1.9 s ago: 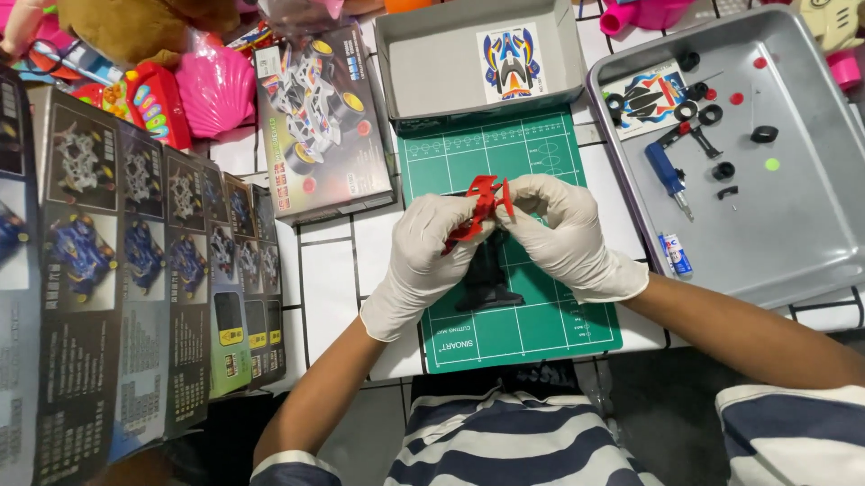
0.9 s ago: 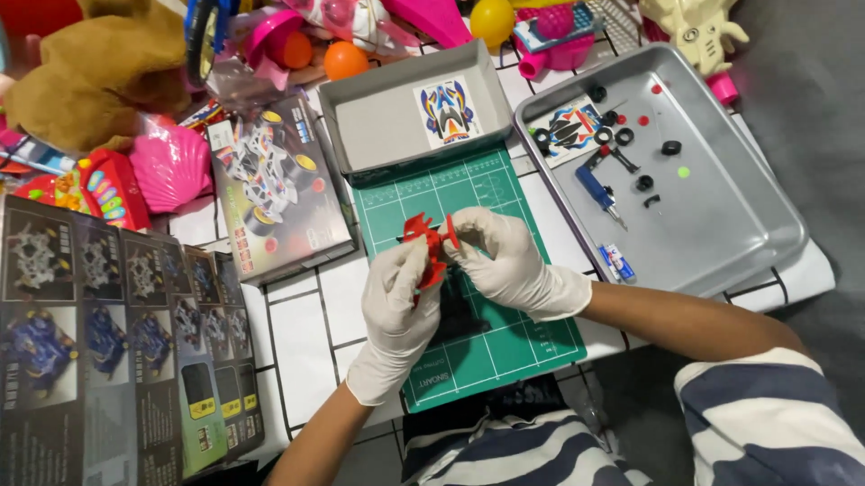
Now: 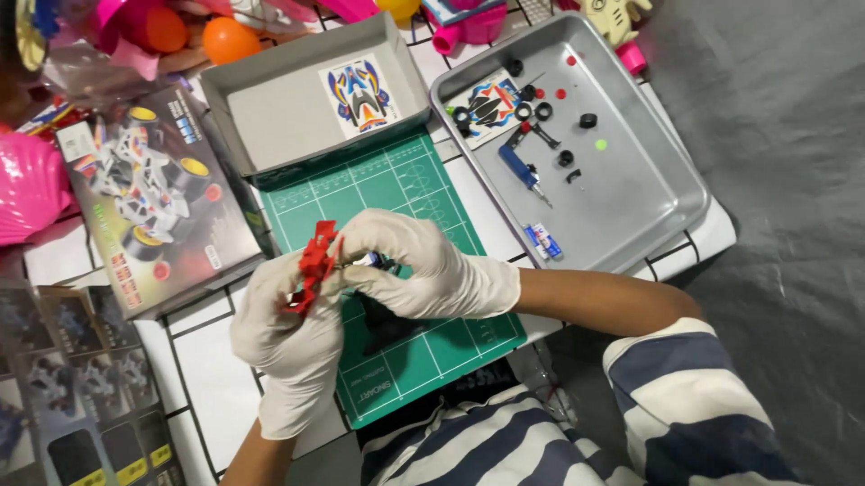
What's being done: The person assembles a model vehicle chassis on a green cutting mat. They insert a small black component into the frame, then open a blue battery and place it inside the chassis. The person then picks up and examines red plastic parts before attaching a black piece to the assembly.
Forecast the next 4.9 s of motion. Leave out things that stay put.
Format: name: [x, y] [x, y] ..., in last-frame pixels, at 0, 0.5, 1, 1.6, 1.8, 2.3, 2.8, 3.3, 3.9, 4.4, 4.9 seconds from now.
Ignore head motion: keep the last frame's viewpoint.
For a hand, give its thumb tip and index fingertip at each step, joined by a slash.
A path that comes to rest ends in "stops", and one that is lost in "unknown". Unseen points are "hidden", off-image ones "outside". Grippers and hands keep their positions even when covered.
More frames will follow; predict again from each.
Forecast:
red plastic car body shell: [314, 267] [336, 259] [350, 275] [346, 288] [399, 266] [614, 194] [600, 210] stops
black rubber tire: [543, 111] [543, 111] [543, 111] [543, 111] [543, 111] [543, 111] [543, 111] [543, 111] [543, 111] [547, 110] [543, 84]
left hand: [344, 260]/[316, 263] [361, 259]/[323, 238] [369, 278]/[338, 262] [357, 293]/[331, 284] [388, 311]/[299, 236] [394, 361]/[318, 282] [407, 364]/[316, 278] [404, 358]/[316, 278] [401, 356]/[316, 278] [401, 361]/[318, 282] [400, 360]/[320, 285]
right hand: [325, 271]/[331, 265] [341, 279]/[332, 230] [355, 286]/[346, 240] [349, 308]/[325, 263] [409, 267]/[393, 212] [633, 170]/[645, 139] [601, 166]/[599, 134] [574, 187]/[567, 166] [611, 163]/[577, 167] [547, 118]/[538, 112] [538, 95]/[518, 82]

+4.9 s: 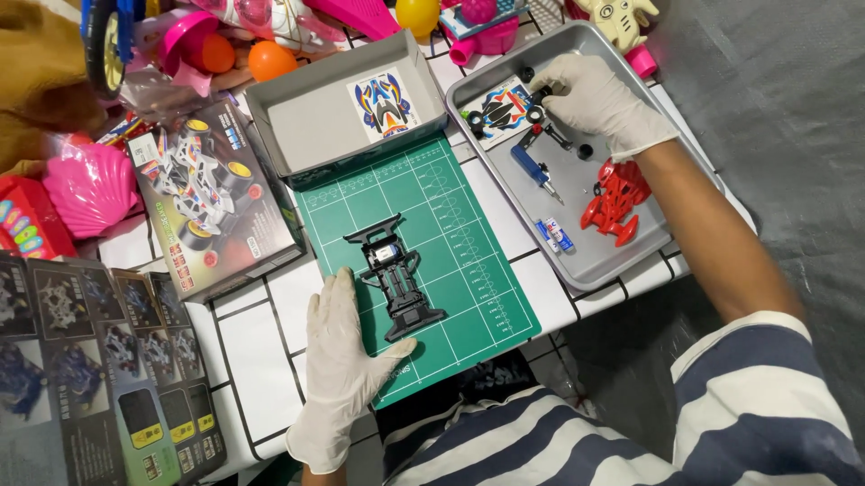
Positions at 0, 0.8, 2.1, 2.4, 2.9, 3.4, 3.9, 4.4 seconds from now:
black rubber tire: [554, 89] [543, 81] [372, 236] stops
black wheel hub: [541, 93] [538, 83] [366, 237] stops
left hand: [416, 345]/[344, 273] [368, 278]/[352, 248] [380, 246]/[358, 225] [352, 238]/[356, 222] [369, 244]/[363, 226] [377, 259]/[364, 236] [389, 252]/[362, 230] [381, 249]/[359, 227]
right hand: [550, 99]/[530, 87] [534, 92]/[532, 74] [370, 246]/[367, 220] [370, 248]/[365, 223] [365, 249]/[360, 228] [369, 247]/[364, 229] [376, 243]/[370, 222] [366, 252]/[366, 226]

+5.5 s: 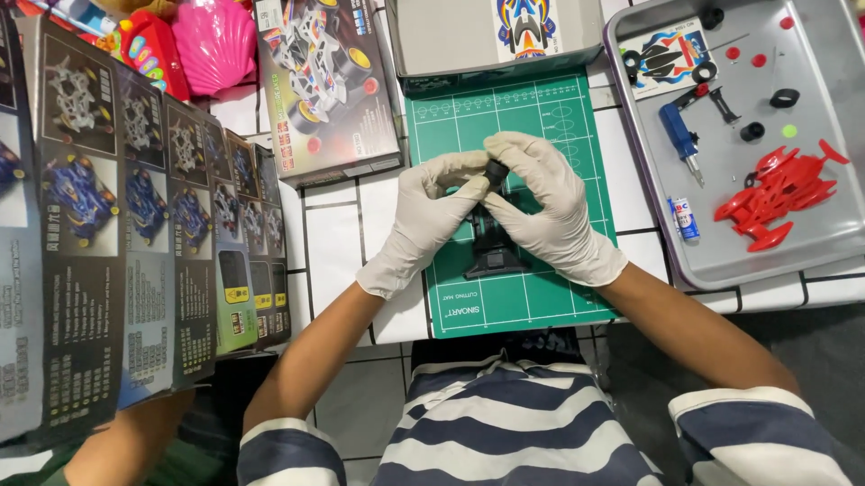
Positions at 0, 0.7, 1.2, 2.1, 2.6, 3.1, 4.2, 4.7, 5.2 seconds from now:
black rubber tire: [496, 171] [494, 184] [501, 172] [496, 177] [506, 187] [499, 183] [485, 177] stops
left hand: [489, 177]/[484, 152] [490, 193]/[486, 173] [491, 167]/[493, 166] [386, 118]/[235, 161] [500, 198]/[478, 141] [495, 179]/[493, 175] [489, 178]/[478, 164] [492, 173]/[482, 170] [491, 178]/[484, 173]
right hand: [471, 182]/[488, 148] [469, 184]/[479, 166] [486, 174]/[491, 156] [490, 186]/[488, 160] [490, 189]/[503, 168] [497, 182]/[505, 167] [487, 179]/[488, 159] [493, 174]/[490, 158] [497, 178]/[496, 153]

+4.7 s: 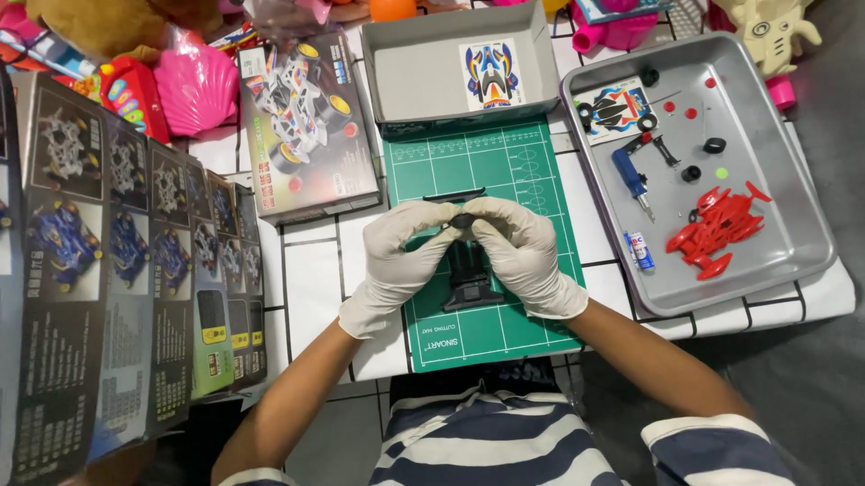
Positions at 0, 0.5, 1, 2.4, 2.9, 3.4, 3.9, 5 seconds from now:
black rubber tire: [462, 220] [465, 220] [460, 231] [463, 216] [462, 215] [462, 217] [458, 212] [685, 189]
left hand: [465, 216]/[455, 214] [464, 220]/[457, 216] [464, 223]/[459, 212] [466, 217]/[453, 208] [466, 223]/[450, 194] [464, 220]/[455, 203] [460, 215]/[450, 201] [323, 260]/[401, 139]
right hand: [466, 216]/[463, 202] [469, 219]/[468, 197] [459, 229]/[463, 221] [458, 220]/[468, 199] [459, 221]/[466, 195] [454, 221]/[460, 197] [458, 218]/[466, 194] [683, 205]/[680, 174]

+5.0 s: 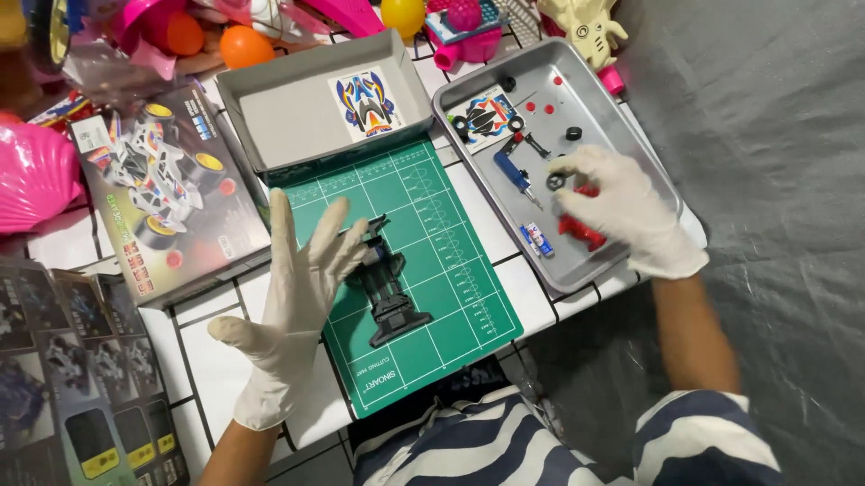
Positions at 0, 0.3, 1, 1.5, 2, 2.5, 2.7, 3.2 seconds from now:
black rubber tire: [557, 181] [567, 198] stops
black rubber tire: [573, 134] [573, 132] [564, 162] [528, 152] [367, 265] [356, 259] [359, 264] [362, 254]
black wheel hub: [560, 167] [560, 167] [559, 166] [523, 158] [349, 272] [348, 267] [354, 269] [354, 260]
left hand: [210, 348]/[278, 193] [249, 350]/[235, 197] [350, 315]/[306, 200] [387, 299]/[358, 231] [371, 265]/[357, 249] [362, 266]/[349, 250] stops
right hand: [558, 196]/[548, 170] [580, 152]/[567, 128] [568, 173]/[552, 158] [533, 157]/[517, 140] [363, 266]/[362, 245] [358, 260]/[351, 241] [361, 263]/[354, 243] [367, 253]/[361, 232]

